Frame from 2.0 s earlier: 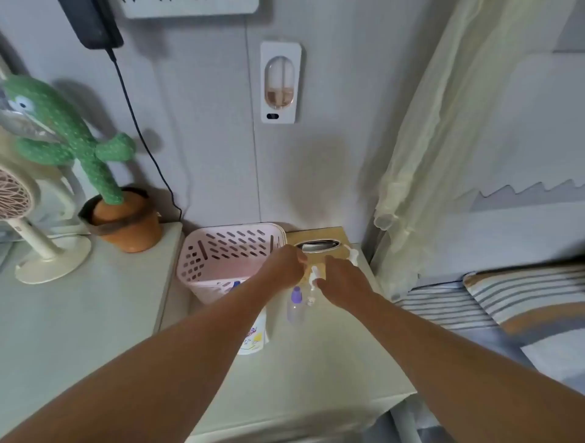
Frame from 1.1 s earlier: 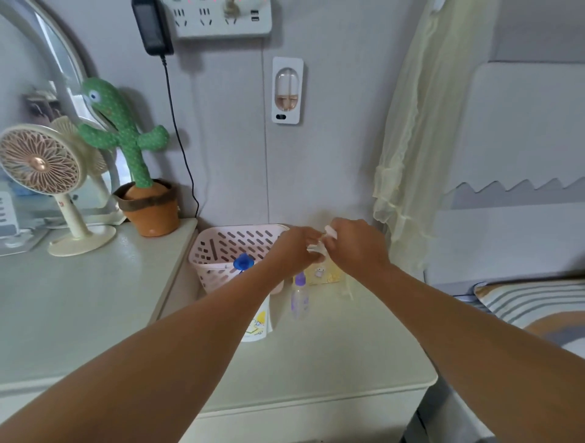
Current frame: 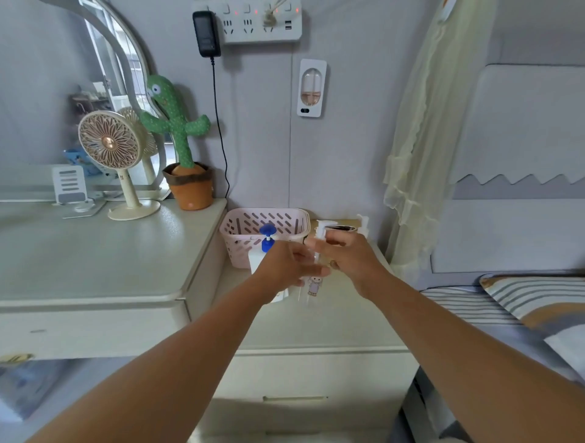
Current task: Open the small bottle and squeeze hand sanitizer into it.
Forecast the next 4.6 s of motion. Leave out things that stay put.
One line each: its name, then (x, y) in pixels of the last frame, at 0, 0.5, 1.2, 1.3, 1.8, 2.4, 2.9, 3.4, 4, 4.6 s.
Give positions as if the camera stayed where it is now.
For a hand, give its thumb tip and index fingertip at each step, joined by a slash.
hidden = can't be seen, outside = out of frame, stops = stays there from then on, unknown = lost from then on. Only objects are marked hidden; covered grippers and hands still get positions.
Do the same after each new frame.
small clear bottle with bear sticker: (315, 277) (308, 286) (310, 287) (308, 287) (306, 289) (309, 295) (309, 292) (309, 294) (308, 288) (298, 272)
white pump cap with tube: (322, 229) (311, 237) (312, 237) (313, 237) (314, 240) (368, 227) (365, 281) (331, 289) hidden hidden
left hand: (328, 273)/(314, 263) (323, 282)/(307, 267) (323, 281)/(309, 269) (322, 282)/(308, 268) (321, 287)/(308, 271) (321, 295)/(310, 285) (320, 293)/(307, 278) (320, 294)/(307, 279) (316, 289)/(302, 280) (273, 249)/(266, 251)
right hand: (308, 240)/(314, 248) (304, 248)/(312, 235) (305, 247)/(313, 233) (301, 247)/(312, 230) (304, 251)/(307, 244) (357, 230)/(363, 231) (365, 280)/(366, 275) (331, 290)/(340, 276) (312, 302)/(320, 279) (296, 289)/(306, 272)

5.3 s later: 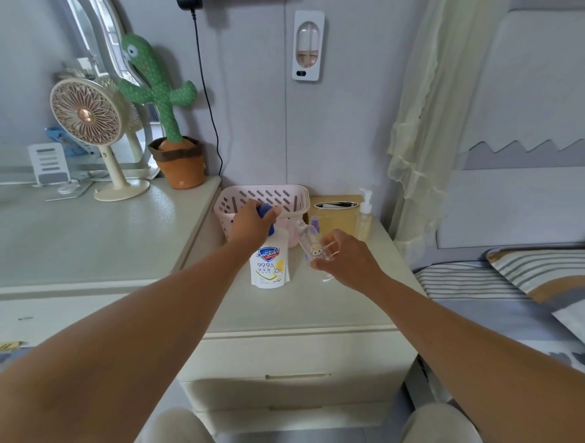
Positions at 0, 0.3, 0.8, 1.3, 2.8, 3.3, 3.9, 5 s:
small clear bottle with bear sticker: (313, 244) (307, 253) (300, 259) (304, 244) (306, 251) (306, 253) (305, 248) (300, 252)
white hand sanitizer bottle with blue pump: (269, 257) (268, 270) (266, 274) (270, 274) (260, 283) stops
left hand: (278, 207)/(267, 212) (277, 222)/(260, 220) (266, 228)/(270, 218) (264, 231)/(276, 219) (278, 213)/(276, 213) (280, 213)/(277, 211) (274, 209)/(275, 204) (275, 212)/(271, 214)
right hand: (309, 260)/(321, 243) (305, 270)/(315, 253) (300, 273)/(306, 254) (309, 254)/(310, 237) (310, 255)/(305, 236) (309, 257)/(305, 238) (308, 252)/(303, 235) (303, 257)/(296, 238)

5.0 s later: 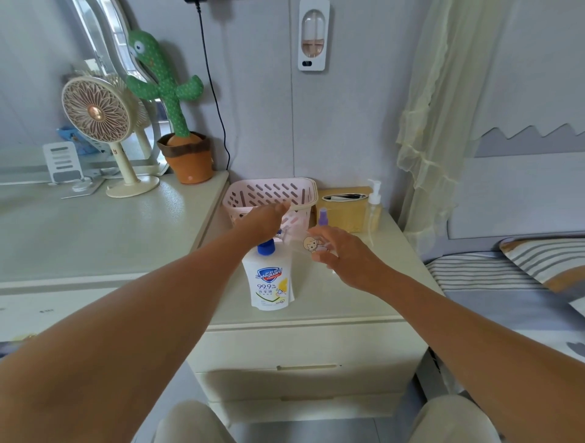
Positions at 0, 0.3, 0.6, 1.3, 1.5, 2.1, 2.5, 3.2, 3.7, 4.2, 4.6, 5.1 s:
left hand: (284, 204)/(280, 206) (283, 201)/(278, 208) (280, 209)/(279, 212) (287, 205)/(281, 217) (286, 203)/(285, 210) (284, 203)/(282, 215) (284, 204)/(284, 221) (288, 202)/(282, 221) (283, 206)/(286, 198) (285, 207)/(288, 198) stops

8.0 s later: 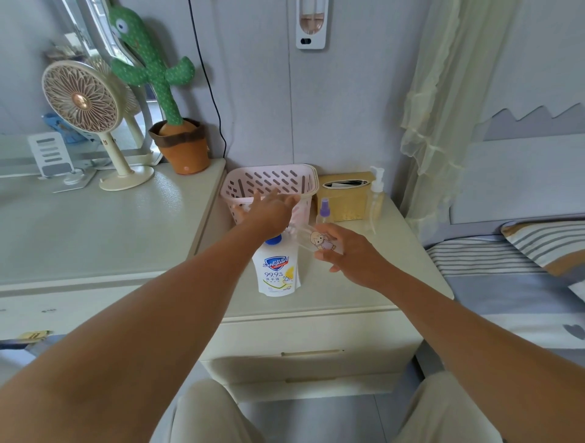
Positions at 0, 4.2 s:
left hand: (284, 205)/(293, 194) (295, 200)/(286, 203)

